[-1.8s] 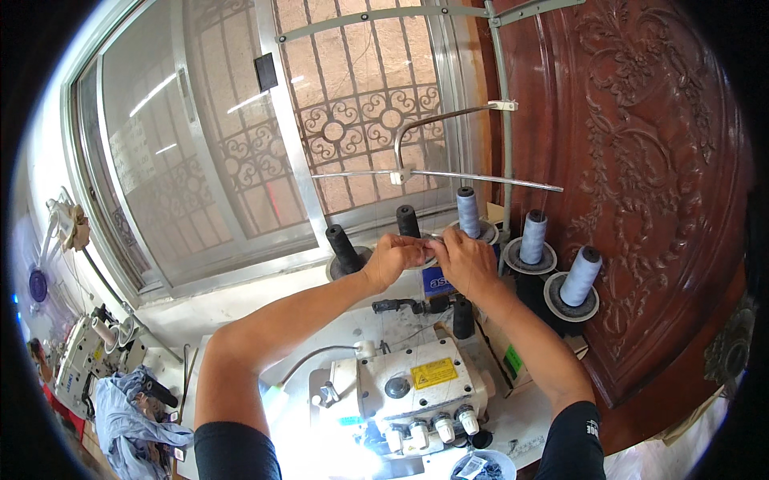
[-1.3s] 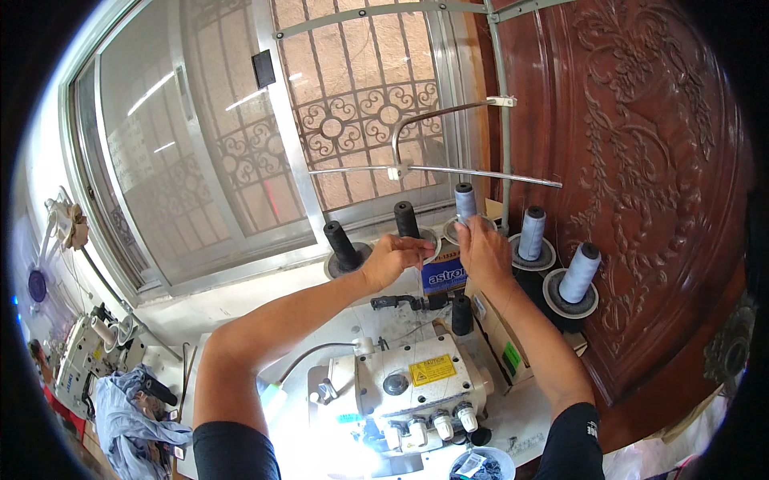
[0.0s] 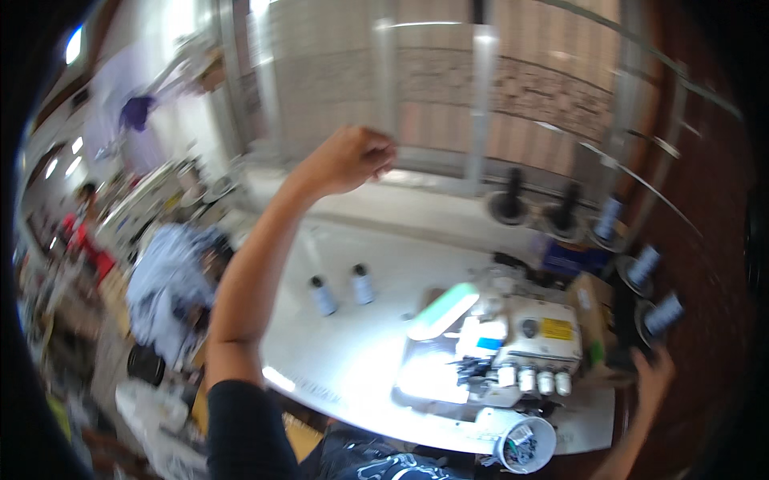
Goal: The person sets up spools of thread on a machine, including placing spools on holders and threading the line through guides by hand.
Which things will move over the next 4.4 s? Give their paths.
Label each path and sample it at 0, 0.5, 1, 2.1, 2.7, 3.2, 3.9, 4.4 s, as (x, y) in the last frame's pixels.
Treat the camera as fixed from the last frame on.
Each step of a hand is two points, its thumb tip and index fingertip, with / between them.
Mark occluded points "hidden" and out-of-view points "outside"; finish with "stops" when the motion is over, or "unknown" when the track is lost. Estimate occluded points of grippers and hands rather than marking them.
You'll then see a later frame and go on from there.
black thread spool: (625, 336) (403, 447) (253, 268) (243, 244) stops
light blue thread spool: (322, 295) (322, 295) (322, 295) (322, 295) (334, 318) (403, 360) (410, 384) (406, 373)
red-handled thread snips: hidden hidden (387, 408) (389, 406) (380, 393) (439, 393) (453, 401) (446, 401)
left hand: (387, 155)/(387, 166) (344, 405)/(355, 381) (270, 275)/(255, 263) (258, 250)/(244, 257) (333, 321)/(331, 296) (394, 360)/(392, 361) (397, 382)/(402, 371) (264, 333)/(269, 340)
right hand: (637, 354)/(651, 345) (462, 441)/(469, 418) (374, 411)/(378, 405) (377, 408)/(378, 400) (360, 395)/(375, 376) (407, 389)/(427, 373) (432, 396)/(432, 395) (418, 398)/(434, 387)

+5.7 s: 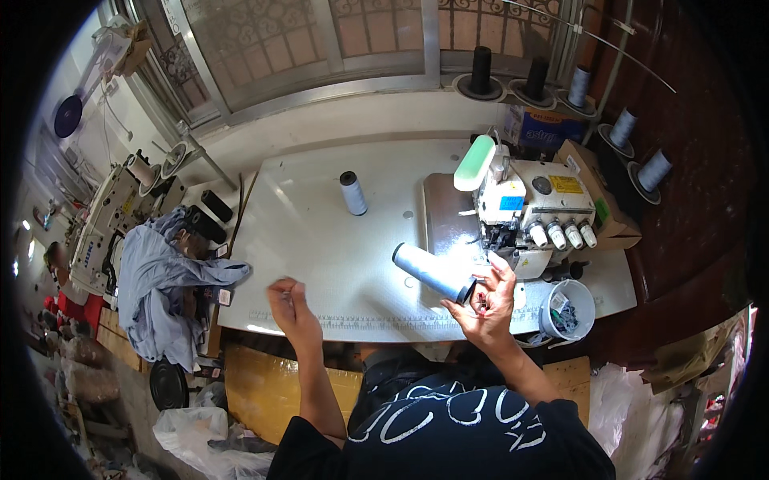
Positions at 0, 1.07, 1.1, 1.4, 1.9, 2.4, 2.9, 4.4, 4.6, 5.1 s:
light blue thread spool: (433, 272) (428, 275) (427, 274) (440, 255) (445, 251) (436, 263) (431, 279) (469, 314) (415, 214) (497, 82)
red-handled thread snips: (482, 300) (491, 287) (491, 286) (477, 293) (475, 298) (473, 302) (492, 308) (556, 330) (590, 318) hidden
left hand: (310, 288)/(303, 284) (350, 296)/(351, 298) (347, 298)/(349, 299) (392, 300)/(385, 283) (348, 320)/(349, 317) (421, 280)/(392, 225) (448, 306)/(438, 267) (500, 342)/(496, 295) (469, 254)/(425, 177) (513, 95)/(488, 98)
right hand: (444, 305)/(487, 261) (457, 292)/(471, 267) (459, 289)/(470, 267) (481, 268)/(459, 268) (483, 266)/(456, 269) (480, 273)/(458, 277) (456, 321)/(485, 284) (516, 342)/(538, 303) (568, 306)/(576, 296) (607, 231)/(605, 230)

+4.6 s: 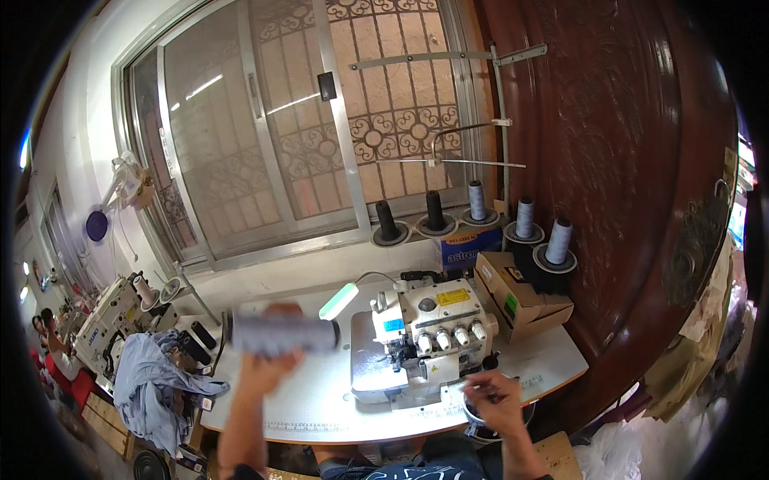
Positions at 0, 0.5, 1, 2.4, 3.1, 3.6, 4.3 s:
light blue thread spool: (284, 335) (380, 230) (425, 215) (399, 204) (408, 186) (417, 177) (426, 211)
black thread spool: (435, 211) (435, 211) (435, 211) (435, 211) (430, 210) (454, 196) (467, 289)
left hand: (303, 352)/(289, 315) (389, 240)/(374, 247) (430, 222)/(424, 226) (401, 206)/(404, 213) (419, 194)/(416, 191) (428, 184)/(423, 177) (420, 227)/(420, 230)
right hand: (462, 392)/(468, 382) (516, 317)/(517, 317) (488, 275)/(490, 286) (422, 218)/(430, 213) (425, 201)/(437, 192) (453, 189)/(463, 185) (468, 281)/(474, 268)

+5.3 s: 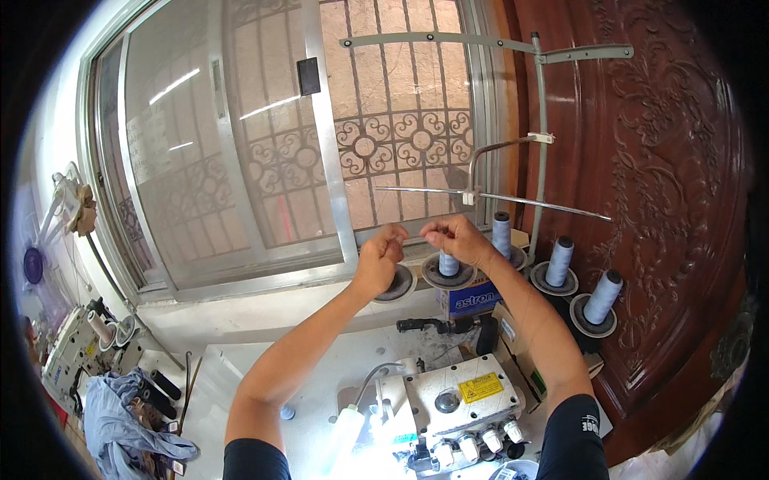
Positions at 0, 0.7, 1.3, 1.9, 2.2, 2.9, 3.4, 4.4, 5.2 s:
left hand: (399, 241)/(405, 244) (401, 237)/(402, 236) (405, 228)/(416, 226) (425, 241)/(421, 240) (422, 236)/(421, 232) (425, 234)/(424, 231) (426, 240)/(428, 243) (390, 276)/(397, 253) (417, 276)/(404, 235)
right hand: (427, 241)/(425, 241) (436, 211)/(437, 218) (428, 231)/(433, 235) (431, 231)/(433, 237) (434, 231)/(436, 236) (432, 230)/(436, 236) (434, 237)/(436, 238) (446, 235)/(442, 231) (441, 240)/(434, 231)

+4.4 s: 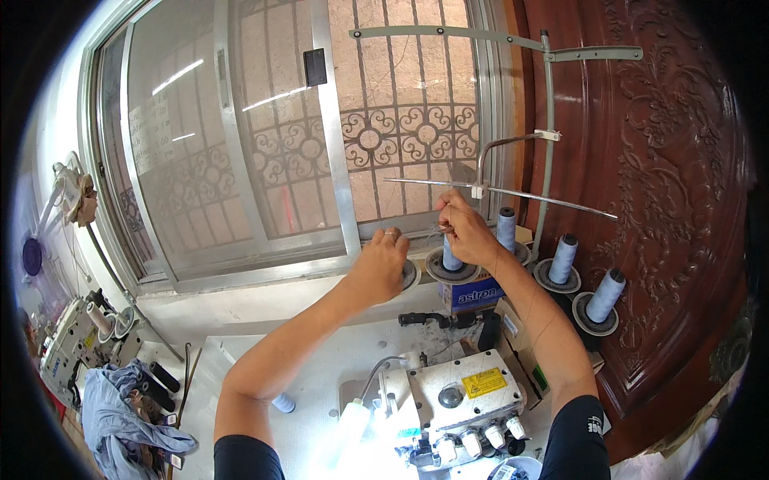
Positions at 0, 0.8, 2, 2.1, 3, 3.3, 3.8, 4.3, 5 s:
red-handled thread snips: hidden hidden hidden hidden (449, 289) (461, 275) (440, 269) (464, 250) (489, 229)
left hand: (394, 268)/(402, 245) (422, 269)/(410, 227) (401, 273)/(407, 277) (395, 280)/(402, 285) (417, 287)/(422, 294) (411, 288)/(418, 296) (411, 285)/(422, 291) (412, 288)/(417, 299) (440, 216)/(445, 225)
right hand: (452, 228)/(447, 224) (446, 233)/(440, 225) (441, 241)/(428, 228) (455, 241)/(448, 216) (434, 293)/(431, 296) (450, 275)/(451, 271) (443, 278)/(451, 271) (427, 277)/(439, 273) (478, 233)/(480, 223)

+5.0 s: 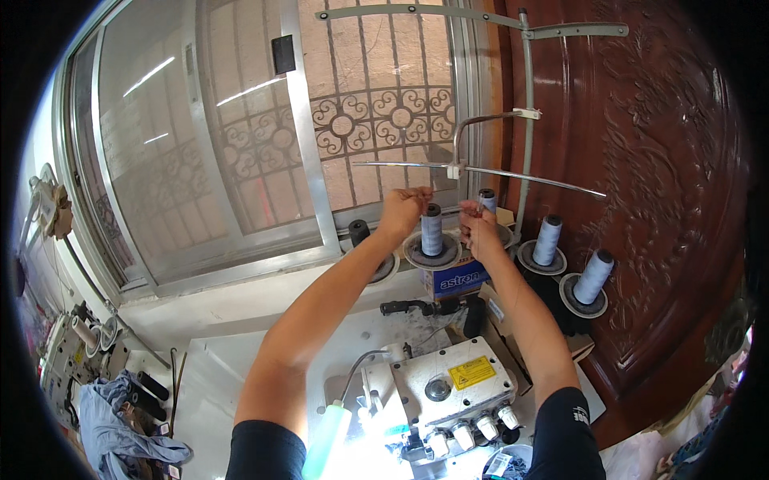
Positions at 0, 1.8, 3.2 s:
black thread spool: (475, 317) hidden (147, 397)
left hand: (418, 201)/(423, 210) outside (166, 399)/(151, 407)
right hand: (459, 217)/(460, 207) outside outside

